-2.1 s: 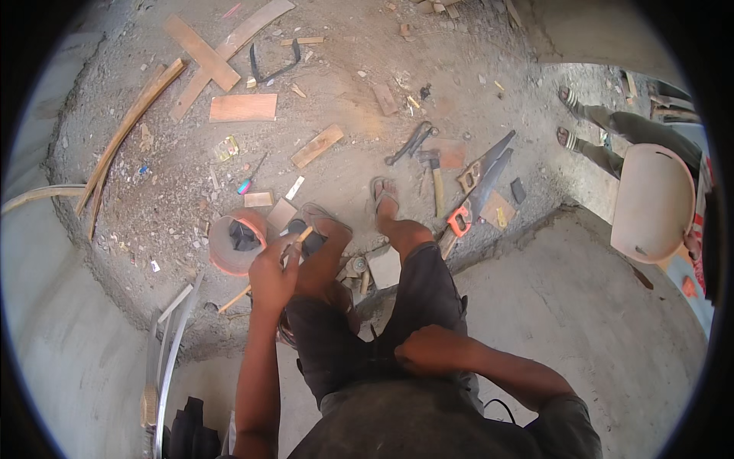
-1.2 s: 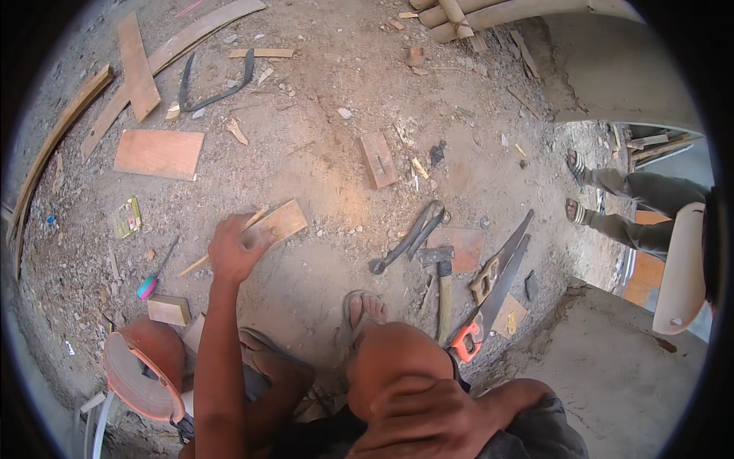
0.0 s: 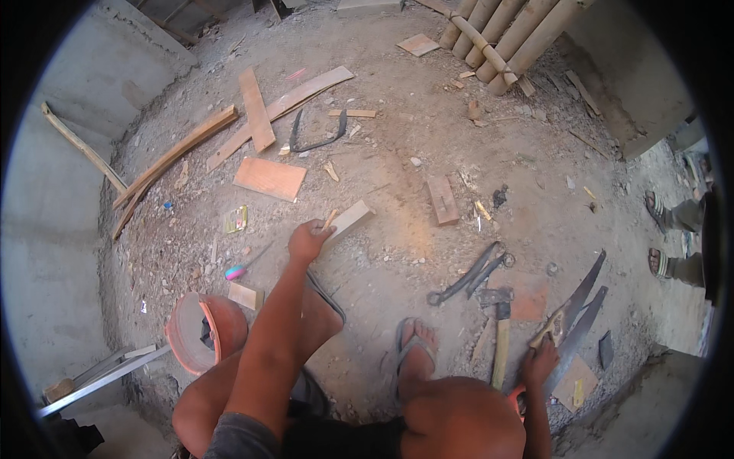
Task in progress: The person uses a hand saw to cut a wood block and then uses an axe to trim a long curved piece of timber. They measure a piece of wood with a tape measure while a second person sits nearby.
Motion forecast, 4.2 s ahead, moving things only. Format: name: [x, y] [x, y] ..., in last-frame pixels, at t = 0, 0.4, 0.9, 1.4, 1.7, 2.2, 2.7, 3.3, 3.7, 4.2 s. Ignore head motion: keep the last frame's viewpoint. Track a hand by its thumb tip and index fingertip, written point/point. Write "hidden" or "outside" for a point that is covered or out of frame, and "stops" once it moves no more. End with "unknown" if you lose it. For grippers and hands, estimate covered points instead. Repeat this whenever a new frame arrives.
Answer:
thin wooden stick: [318, 238] [299, 223] [328, 233] stops
hand saw with wooden handle: [570, 306] [588, 306] [438, 244] [397, 260] [398, 263] [398, 253] [400, 260] [400, 261] [394, 253] [395, 254]
left hand: [335, 232]/[327, 229] [309, 192]/[311, 191] [356, 228]/[357, 212] [361, 222]/[356, 207] [364, 222]/[360, 213] [362, 215]/[361, 208] stops
right hand: [534, 352]/[546, 340] [553, 340]/[566, 333] [444, 317]/[448, 314] [417, 318]/[417, 316] [418, 322]/[420, 321] [421, 305]/[431, 312] [420, 312]/[431, 321] [421, 319]/[430, 323] [417, 310]/[427, 313] [420, 314]/[429, 319]

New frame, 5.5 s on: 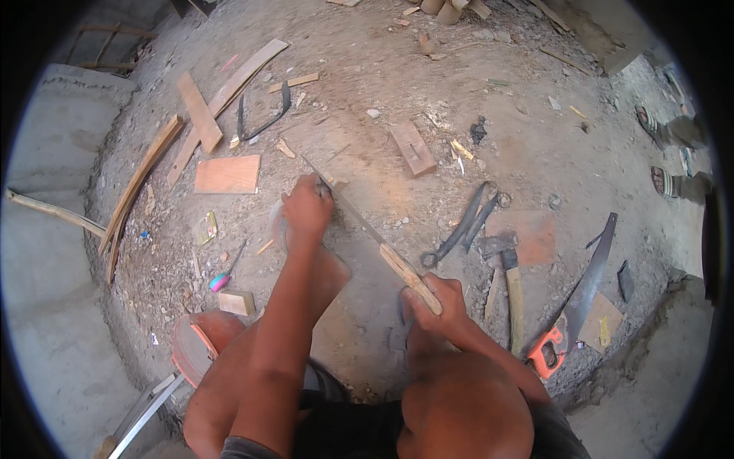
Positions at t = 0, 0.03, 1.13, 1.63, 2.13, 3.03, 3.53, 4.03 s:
hand saw with wooden handle: [373, 234] [374, 234] [381, 244] [380, 243] [366, 225] [353, 216] [345, 205] [357, 218]
right hand: [407, 289]/[418, 291] [409, 290]/[419, 292] [415, 305]/[425, 304] [413, 300]/[425, 300] [399, 280]/[410, 280] [395, 273]/[406, 276] [384, 260]/[396, 262] [397, 270]/[407, 276]

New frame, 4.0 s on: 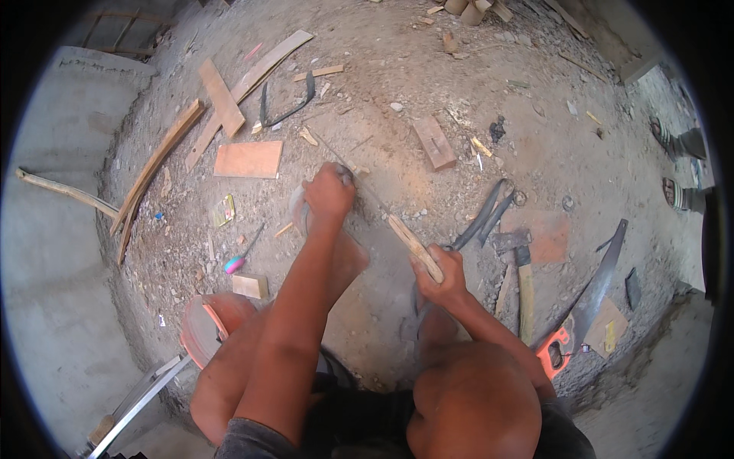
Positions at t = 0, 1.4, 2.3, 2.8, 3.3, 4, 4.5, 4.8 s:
hand saw with wooden handle: [381, 207] [408, 220] [412, 235] [406, 226] [389, 209] [392, 212] [398, 216] [406, 229]
left hand: [345, 178]/[338, 172] [360, 190]/[340, 172] [348, 186]/[343, 178] [349, 183]/[344, 175] [350, 184]/[342, 174] [347, 171]/[343, 170] stops
right hand: [417, 260]/[425, 266] [436, 282]/[445, 286] [442, 295]/[452, 301] [436, 277]/[448, 284] [422, 258]/[435, 267] [423, 263]/[434, 269] [431, 268]/[443, 276] [439, 281]/[447, 287]

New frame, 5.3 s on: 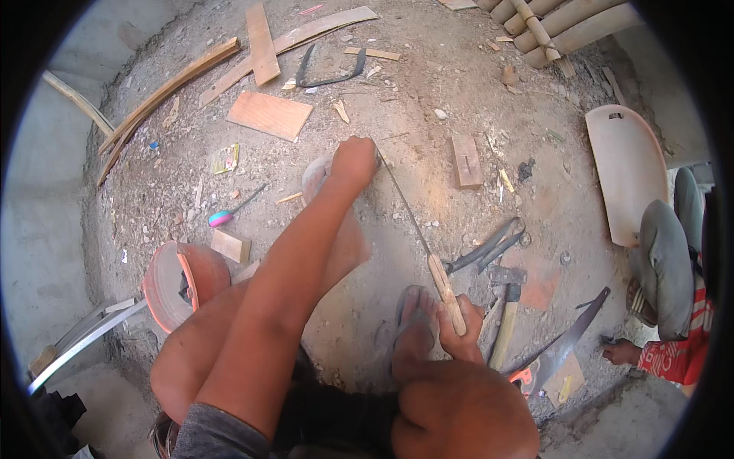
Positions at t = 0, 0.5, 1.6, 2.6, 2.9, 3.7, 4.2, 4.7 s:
hand saw with wooden handle: [424, 243] [423, 238] [410, 220] [424, 241] [416, 232] [429, 250] [410, 216] [392, 175]
right hand: [438, 299]/[446, 311] [436, 297]/[443, 305] [432, 275]/[441, 287] [438, 296]/[446, 306] [439, 290]/[447, 301] [445, 305]/[454, 316] [429, 273]/[437, 283] [410, 227]/[419, 236]

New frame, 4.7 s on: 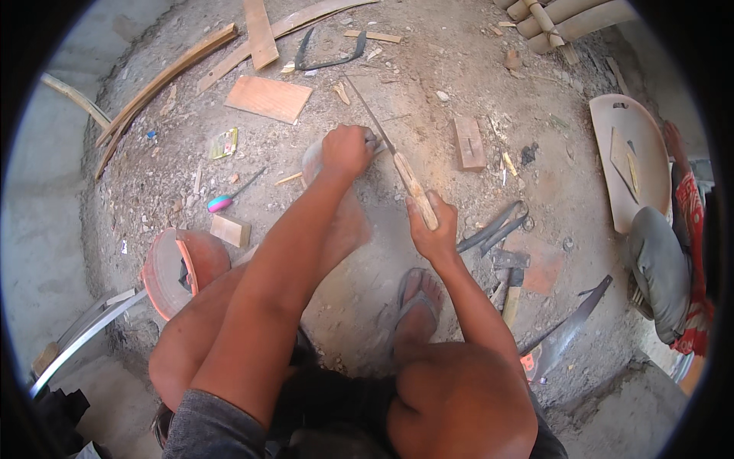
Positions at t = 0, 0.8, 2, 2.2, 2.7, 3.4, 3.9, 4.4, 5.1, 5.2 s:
thin wooden stick: [329, 164] [328, 162] [327, 164] [328, 164] [335, 164] [328, 163] [328, 165] [329, 164] [328, 156] [334, 146]
hand saw with wooden handle: [392, 150] [421, 215] [418, 208] [414, 214] [397, 149] [413, 195] [397, 162] [394, 150] [472, 171] [466, 175]
left hand: [370, 143]/[370, 140] [370, 145]/[371, 141] [372, 143]/[369, 142] [370, 142]/[367, 139] [371, 143]/[370, 143] [369, 146]/[369, 141] [367, 147]/[367, 141] [368, 146]/[370, 140] [369, 141]/[362, 135] [362, 129]/[354, 123]
right hand: [411, 204]/[421, 213] [434, 271]/[442, 280] [432, 276]/[438, 282] [427, 280]/[435, 288] [412, 208]/[422, 219] [428, 255]/[435, 263] [418, 225]/[426, 235] [412, 210]/[421, 221] [455, 242]/[467, 243] [450, 243]/[463, 239]

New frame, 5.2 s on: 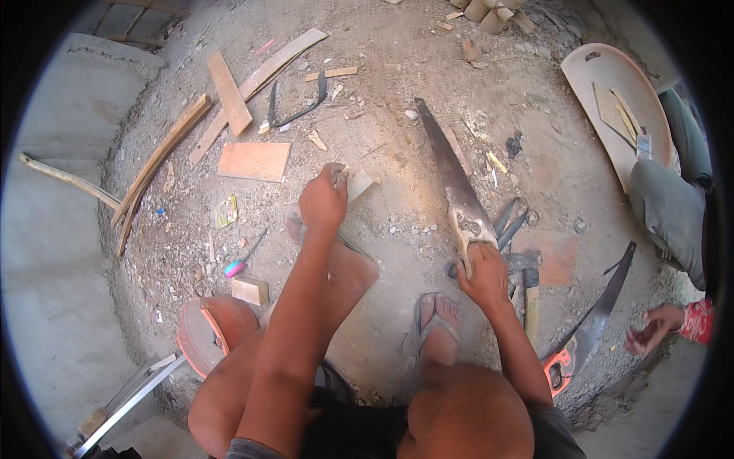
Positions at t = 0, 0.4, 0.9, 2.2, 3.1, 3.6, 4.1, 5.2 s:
thin wooden stick: [325, 195] [364, 135] [471, 185] [475, 195] [417, 191] [411, 177] [410, 169] [411, 148]
hand saw with wooden handle: [455, 190] [455, 184] [470, 173] stops
left hand: [345, 172]/[338, 168] [371, 124]/[374, 106] [481, 188]/[485, 173] [483, 202]/[485, 187] [387, 147]/[386, 146] [358, 147]/[358, 149] [414, 177]/[416, 179] [436, 210]/[447, 185]
right hand: [457, 262]/[469, 254] [456, 262]/[464, 248] [478, 193]/[488, 175] [476, 202]/[488, 194] [457, 241]/[448, 232] [479, 217]/[478, 209] [451, 228]/[455, 218] [452, 214]/[449, 206]

